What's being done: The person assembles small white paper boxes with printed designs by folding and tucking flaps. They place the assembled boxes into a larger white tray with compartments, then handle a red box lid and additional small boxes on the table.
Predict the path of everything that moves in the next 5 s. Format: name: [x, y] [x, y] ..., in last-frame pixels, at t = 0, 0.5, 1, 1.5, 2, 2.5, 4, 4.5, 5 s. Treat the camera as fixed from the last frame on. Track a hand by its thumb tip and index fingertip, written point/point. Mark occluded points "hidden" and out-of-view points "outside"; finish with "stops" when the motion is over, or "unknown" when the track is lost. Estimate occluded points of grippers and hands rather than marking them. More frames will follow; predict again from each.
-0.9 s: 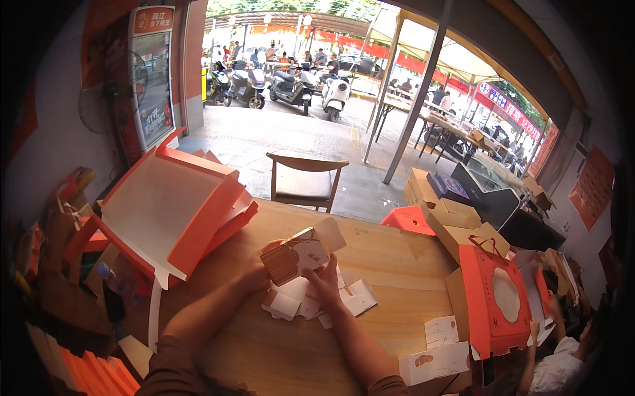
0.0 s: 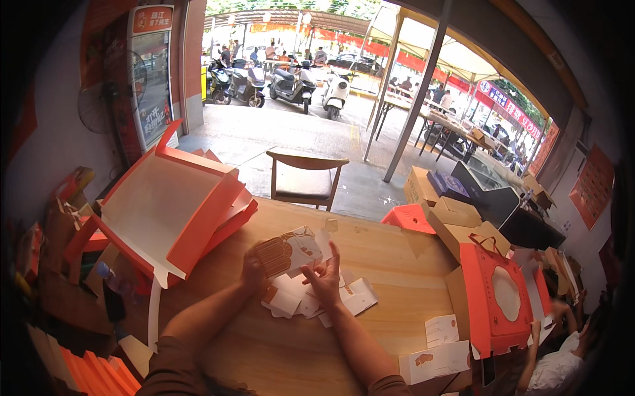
white and brown printed carton blank: [293, 252] [289, 256] [292, 259] [302, 262] [303, 273] [301, 273] [305, 287] stops
small white assembled box: [452, 357] [452, 357] [452, 357] [452, 357] [452, 357] [452, 357] [448, 358] [273, 239] [308, 254]
left hand: [274, 253]/[278, 245] [274, 257]/[285, 249] [262, 250]/[279, 248] [275, 254]/[284, 245] [291, 278]/[286, 261] [293, 289]/[302, 273] [434, 375]/[461, 341] [268, 246]/[284, 242] [284, 255]/[286, 246]
right hand: [300, 268]/[327, 242] [300, 270]/[318, 255] [304, 265]/[321, 251] [320, 266]/[335, 246] [321, 273]/[329, 245] [307, 272]/[301, 255] [296, 268]/[297, 246] [305, 257]/[303, 244] [303, 263]/[310, 249]

